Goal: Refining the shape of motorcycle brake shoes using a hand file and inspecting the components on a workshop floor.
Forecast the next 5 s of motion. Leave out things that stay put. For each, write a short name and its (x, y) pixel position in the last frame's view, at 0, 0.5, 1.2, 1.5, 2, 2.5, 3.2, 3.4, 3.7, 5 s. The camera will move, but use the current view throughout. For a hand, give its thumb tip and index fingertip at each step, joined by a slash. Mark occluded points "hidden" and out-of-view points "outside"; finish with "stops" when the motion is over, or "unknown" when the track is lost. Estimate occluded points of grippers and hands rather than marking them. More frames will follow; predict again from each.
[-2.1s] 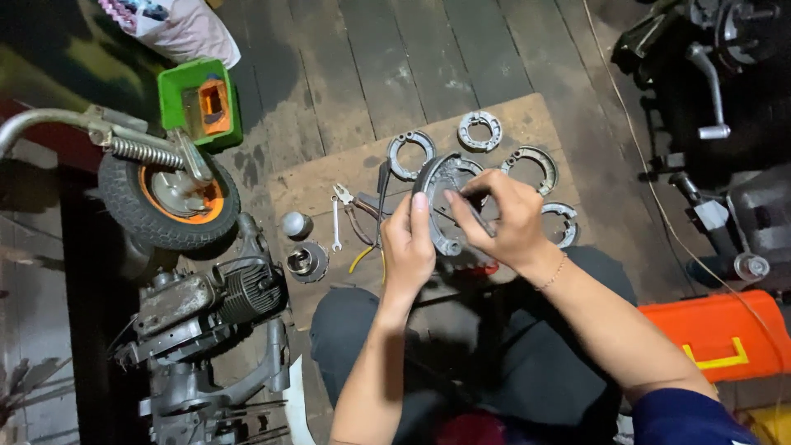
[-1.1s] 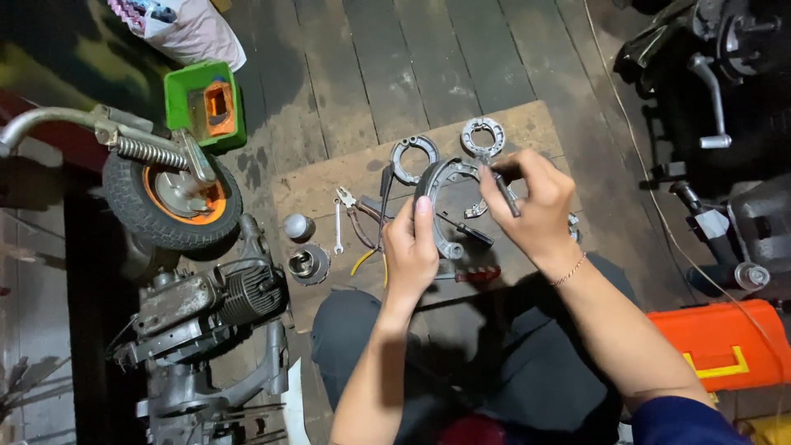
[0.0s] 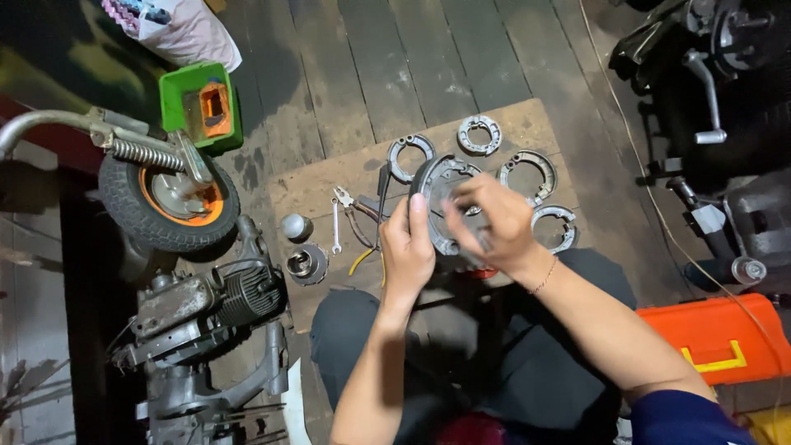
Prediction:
small dark metal hand file: (468, 225) (484, 195) (478, 216) (486, 197) (511, 186) (512, 192) (475, 220) (489, 210) (479, 214) (479, 215)
left hand: (419, 197)/(430, 231) (422, 197)/(432, 230) (418, 198)/(427, 236) (418, 198)/(428, 236) (413, 198)/(428, 233) (425, 201)/(444, 220) (415, 200)/(433, 205) (411, 197)/(435, 206) (413, 197)/(433, 206) (402, 199)/(423, 218)
right hand: (460, 181)/(469, 191) (453, 177)/(466, 189) (452, 186)/(464, 202) (456, 179)/(466, 192) (488, 154)/(493, 163) (479, 158)/(495, 165) (448, 194)/(462, 201) (457, 181)/(470, 193) (444, 195)/(459, 205) (453, 189)/(466, 200)

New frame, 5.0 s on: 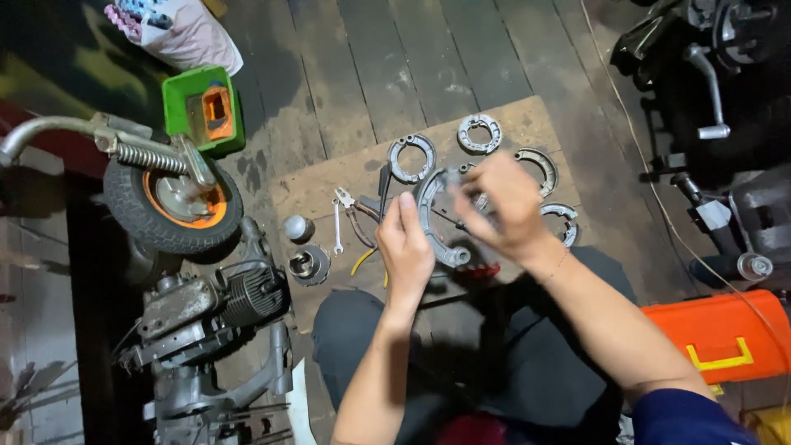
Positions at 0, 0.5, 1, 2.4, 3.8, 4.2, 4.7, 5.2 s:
small dark metal hand file: (478, 211) (466, 224) (497, 203) (483, 204) (499, 208) (507, 201) (518, 191) (483, 225)
left hand: (403, 197)/(424, 216) (401, 197)/(426, 223) (397, 194)/(425, 221) (403, 195)/(419, 198) (420, 201)/(429, 197) (429, 203)/(432, 199) (424, 200)/(430, 199) (408, 199)/(428, 201)
right hand: (453, 186)/(466, 197) (450, 188)/(463, 198) (456, 187)/(468, 197) (471, 160)/(482, 174) (465, 177)/(481, 186) (469, 172)/(484, 179) (482, 167)/(495, 173) (449, 200)/(462, 207)

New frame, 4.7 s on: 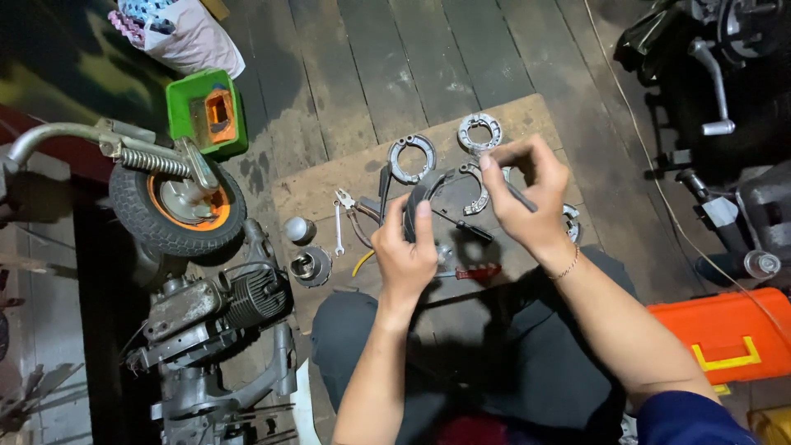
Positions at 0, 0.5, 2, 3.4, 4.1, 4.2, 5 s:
small dark metal hand file: (514, 190) (479, 226) (476, 229) (481, 216) (490, 216) (490, 203) (490, 192)
left hand: (420, 202)/(426, 200) (404, 200)/(425, 202) (407, 201)/(423, 214) (405, 199)/(421, 214) (407, 204)/(423, 218) (407, 204)/(423, 218) (413, 200)/(422, 209)
right hand: (478, 167)/(491, 173) (444, 201)/(458, 208) (455, 184)/(468, 193) (446, 194)/(463, 204) (452, 189)/(470, 200) (464, 169)/(476, 181) (467, 169)/(480, 179)

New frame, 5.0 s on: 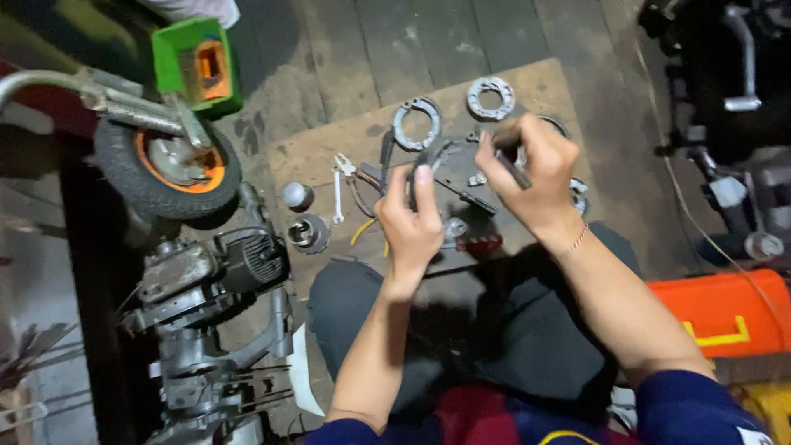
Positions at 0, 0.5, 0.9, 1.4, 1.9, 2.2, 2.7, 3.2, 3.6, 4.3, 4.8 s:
curved gray metal brake shoe: (420, 167) (421, 170) (424, 183) (422, 174) (427, 179) (422, 186) stops
small dark metal hand file: (508, 166) (507, 168) (508, 194) (497, 187) (477, 186) (487, 180) (479, 189) (483, 183) (487, 178) (492, 176) (478, 179)
right hand: (484, 140)/(498, 151) (485, 140)/(498, 152) (467, 156)/(494, 172) (459, 166)/(482, 177) (465, 180)/(479, 174) (465, 185)/(476, 181) (458, 193)/(475, 190) (461, 179)/(483, 176) (456, 187)/(476, 181) (460, 190)/(472, 184) (455, 190)/(466, 182)

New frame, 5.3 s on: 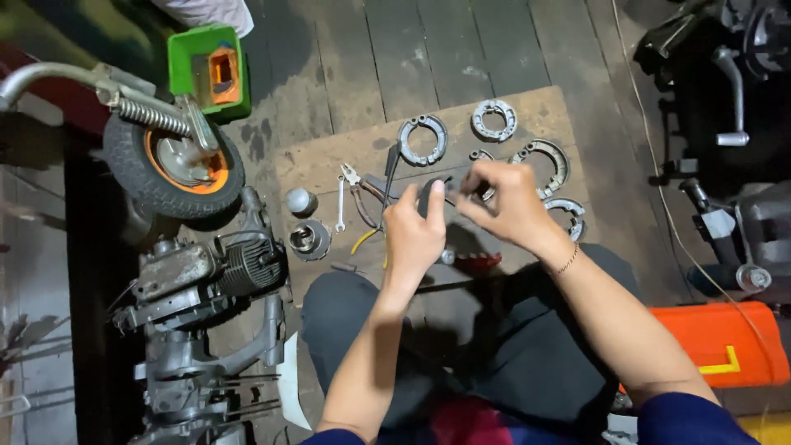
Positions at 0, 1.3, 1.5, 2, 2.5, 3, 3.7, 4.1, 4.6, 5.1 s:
curved gray metal brake shoe: (426, 197) (425, 202) (424, 201) (417, 213) (424, 211) (414, 210) (409, 211) stops
small dark metal hand file: (476, 200) (493, 199) (489, 205) (547, 167) (536, 176) (521, 186) (522, 186) (528, 183) (531, 187) (527, 191)
left hand: (437, 185)/(424, 193) (445, 189)/(435, 196) (438, 188)/(435, 201) (411, 178)/(428, 203) (424, 183)/(434, 199) (420, 182)/(427, 201) (402, 177)/(424, 192) (379, 178)/(423, 191) (381, 181)/(427, 188) (385, 183)/(428, 178)
right hand: (459, 200)/(474, 192) (471, 200)/(487, 193) (469, 203)/(487, 196) (504, 152)/(527, 153) (501, 158)/(524, 158) (482, 173)/(502, 168) (497, 158)/(517, 159) (497, 162)/(517, 162) (496, 169)/(514, 166) (496, 170)/(514, 168)

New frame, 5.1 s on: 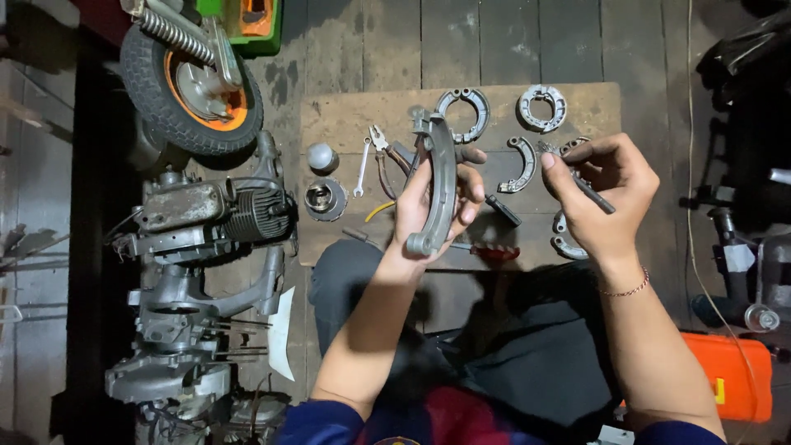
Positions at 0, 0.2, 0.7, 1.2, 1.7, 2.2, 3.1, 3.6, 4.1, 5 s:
curved gray metal brake shoe: (444, 185) (447, 184) (461, 187) (468, 191) (476, 201) (479, 203) (478, 205) (486, 197) stops
small dark metal hand file: (585, 187) (584, 185) (574, 209) (585, 204) (554, 203) (566, 204) (532, 215) (547, 195) (547, 183) (559, 181)
left hand: (430, 150)/(480, 153) (434, 151)/(486, 157) (445, 147)/(482, 196) (454, 155)/(485, 210) (460, 155)/(483, 227) (469, 157)/(483, 222) (481, 163)/(481, 228) (483, 161)/(476, 225) (484, 165)/(481, 216) (489, 168)/(485, 220)
right hand: (553, 157)/(576, 159) (552, 158)/(575, 159) (536, 174)/(572, 177) (540, 172)/(574, 182) (516, 196)/(538, 189) (541, 182)/(549, 187) (507, 211)/(517, 215) (514, 203)/(523, 203) (517, 199)/(526, 199) (552, 171)/(560, 177)

